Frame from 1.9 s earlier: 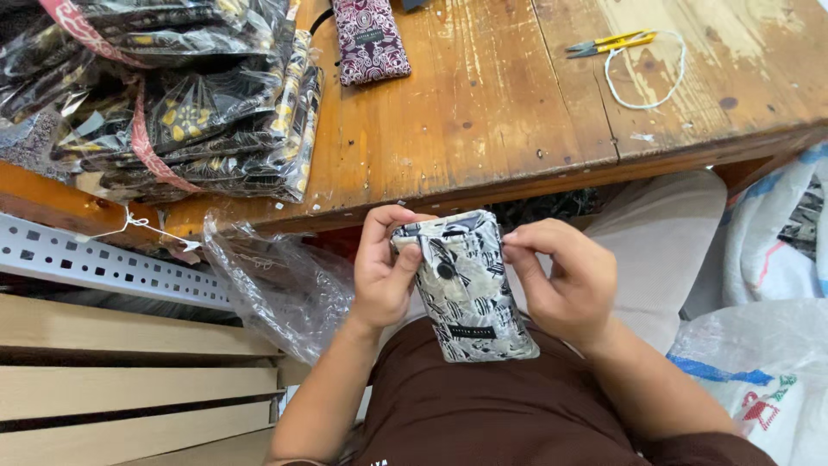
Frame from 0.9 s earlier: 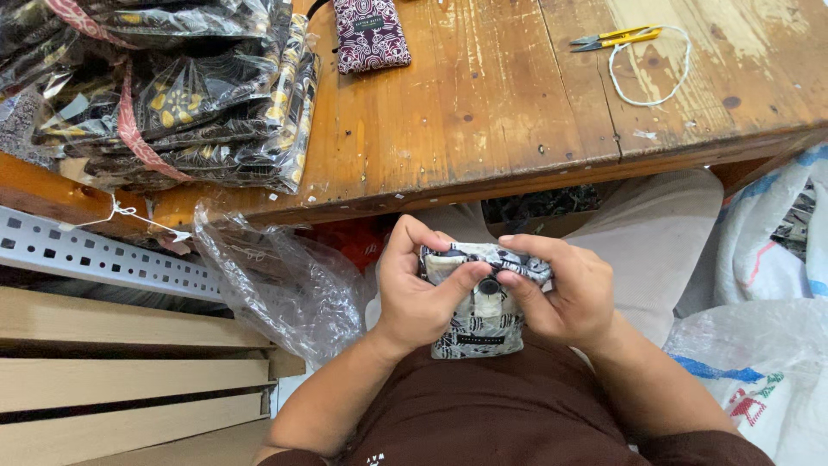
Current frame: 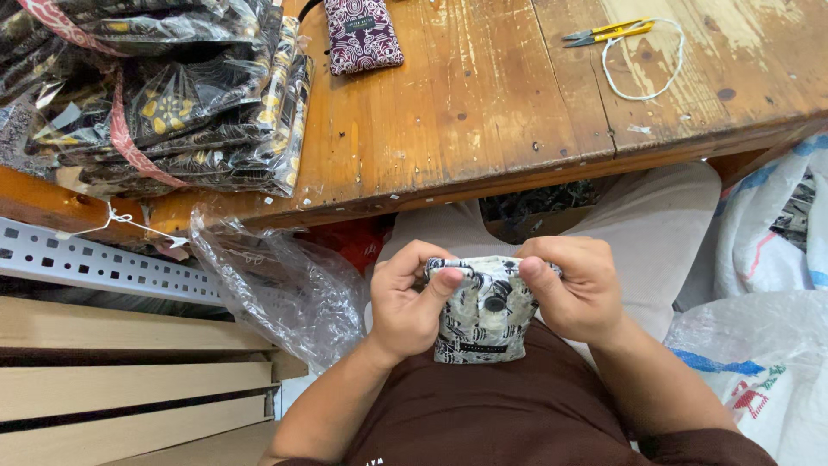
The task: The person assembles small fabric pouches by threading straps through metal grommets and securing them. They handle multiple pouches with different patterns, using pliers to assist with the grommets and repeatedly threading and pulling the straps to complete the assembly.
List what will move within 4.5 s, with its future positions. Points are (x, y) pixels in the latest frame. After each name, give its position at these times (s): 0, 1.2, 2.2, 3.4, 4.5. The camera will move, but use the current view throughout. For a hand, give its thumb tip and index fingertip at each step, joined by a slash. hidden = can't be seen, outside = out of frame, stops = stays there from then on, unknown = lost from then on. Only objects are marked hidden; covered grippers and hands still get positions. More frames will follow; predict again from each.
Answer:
black-and-white patterned pouch: (485, 308) (742, 225) (734, 251) stops
white sack with blue and pink stripes: (776, 230) (776, 230) (764, 266) hidden hidden
translucent woven sack with blue stripe and red print: (757, 375) (757, 375) (757, 375) (684, 401) (689, 404)
left hand: (459, 272)/(456, 267) (428, 292)/(431, 283) (415, 296)/(416, 290) (453, 301)/(453, 293) (593, 416)/(601, 417)
right hand: (519, 263)/(520, 273) (711, 229)/(762, 218) (695, 271)/(699, 258) (628, 364)/(622, 367) (581, 358)/(574, 360)

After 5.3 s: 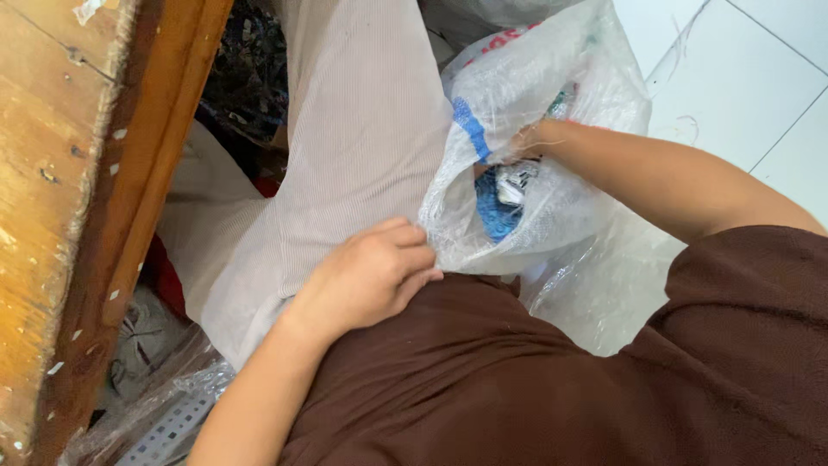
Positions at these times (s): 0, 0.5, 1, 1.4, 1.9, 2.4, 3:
blue patterned pouch: (494, 207) (512, 126) (261, 99) (226, 214) (148, 292) (195, 234) (127, 321)
translucent woven sack with blue stripe and red print: (537, 149) (530, 156) (497, 81) stops
left hand: (440, 282)/(423, 276) (433, 278)/(425, 267) (283, 189)/(335, 154) (248, 236)/(243, 209) (87, 323)/(68, 309) (220, 284)/(193, 249) (127, 414)/(56, 293)
right hand: (491, 162)/(477, 154) (546, 102)/(530, 99) (336, 221)/(260, 247) (258, 184)/(245, 125) (147, 234)/(168, 206) (166, 145)/(191, 168) (225, 242)/(217, 243)

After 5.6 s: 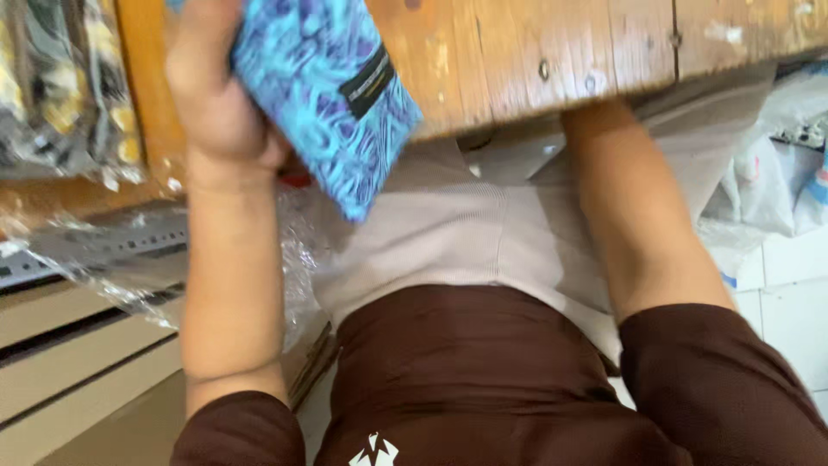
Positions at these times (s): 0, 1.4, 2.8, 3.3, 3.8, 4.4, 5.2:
blue patterned pouch: hidden (325, 269) (423, 288) outside outside outside outside
blue patterned fabric strap: hidden (554, 147) (609, 293) outside outside outside outside
right hand: (513, 35)/outside (568, 157)/(572, 155) outside/(777, 338) outside outside outside outside

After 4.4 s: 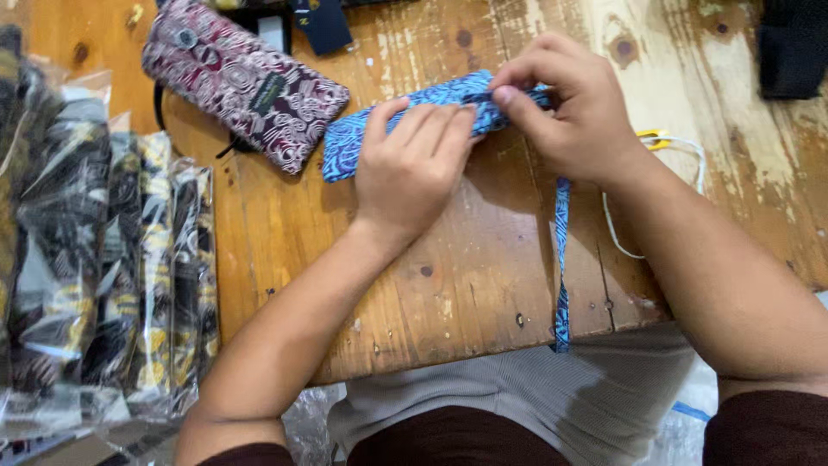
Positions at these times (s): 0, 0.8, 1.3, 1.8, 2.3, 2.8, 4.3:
blue patterned pouch: (408, 123) (399, 126) (398, 117) (400, 118) (393, 114) (379, 134) (392, 140)
blue patterned fabric strap: (563, 214) (564, 213) (566, 217) (553, 214) (546, 213) (567, 219) (586, 218)
left hand: (469, 136)/(467, 110) (463, 130)/(448, 103) (463, 126)/(464, 99) (464, 125)/(462, 93) (462, 127)/(458, 96) (445, 125)/(442, 87) (480, 138)/(473, 120)
right hand: (501, 99)/(503, 91) (499, 108)/(498, 99) (496, 124)/(493, 108) (490, 122)/(492, 96) (489, 123)/(488, 104) (486, 137)/(477, 123) (491, 137)/(497, 127)

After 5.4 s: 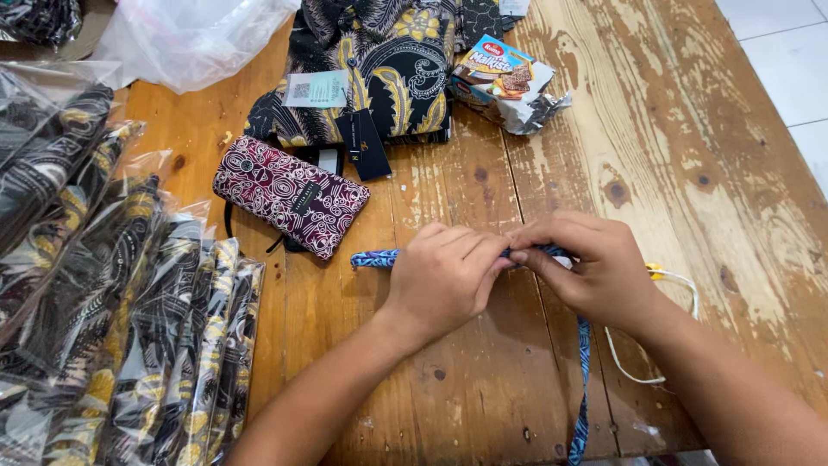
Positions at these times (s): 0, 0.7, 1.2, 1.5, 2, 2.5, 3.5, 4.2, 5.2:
blue patterned pouch: (433, 259) (447, 250) (452, 249) (451, 249) (445, 251) (427, 238) (452, 265) (457, 301) (453, 268)
left hand: (506, 263)/(504, 242) (507, 272)/(503, 259) (518, 276)/(505, 233) (520, 275)/(516, 249) (499, 263)/(511, 247) (484, 265)/(499, 252) (518, 265)/(505, 226) (519, 291)/(487, 268) (529, 283)/(513, 250)
right hand: (522, 255)/(519, 241) (532, 261)/(531, 240) (541, 245)/(555, 221) (543, 259)/(548, 225) (541, 266)/(553, 256) (557, 273)/(576, 277) (530, 259)/(537, 234) (523, 270)/(519, 242) (539, 265)/(534, 252)

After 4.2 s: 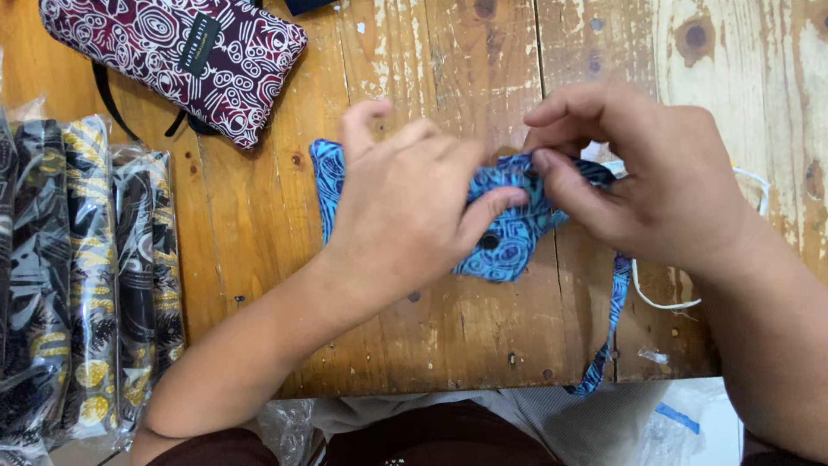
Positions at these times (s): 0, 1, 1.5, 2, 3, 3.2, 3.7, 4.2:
blue patterned pouch: (433, 207) (425, 162) (421, 166) (413, 128) (397, 124) (402, 122) (431, 139) (432, 126)
blue patterned fabric strap: (621, 269) (635, 269) (632, 279) (622, 294) (613, 297) (622, 293) (607, 246) (566, 265)
left hand: (525, 195)/(481, 158) (545, 187)/(526, 132) (541, 189)/(517, 172) (506, 172)/(514, 163) (491, 163)/(508, 151) (515, 175)/(518, 135) (544, 195)/(511, 123) (528, 188)/(525, 165)
right hand: (535, 163)/(537, 117) (563, 157)/(560, 136) (570, 167)/(593, 107) (548, 172)/(591, 115) (552, 163)/(560, 154) (554, 171)/(565, 143) (565, 158)/(563, 133) (558, 174)/(560, 157)

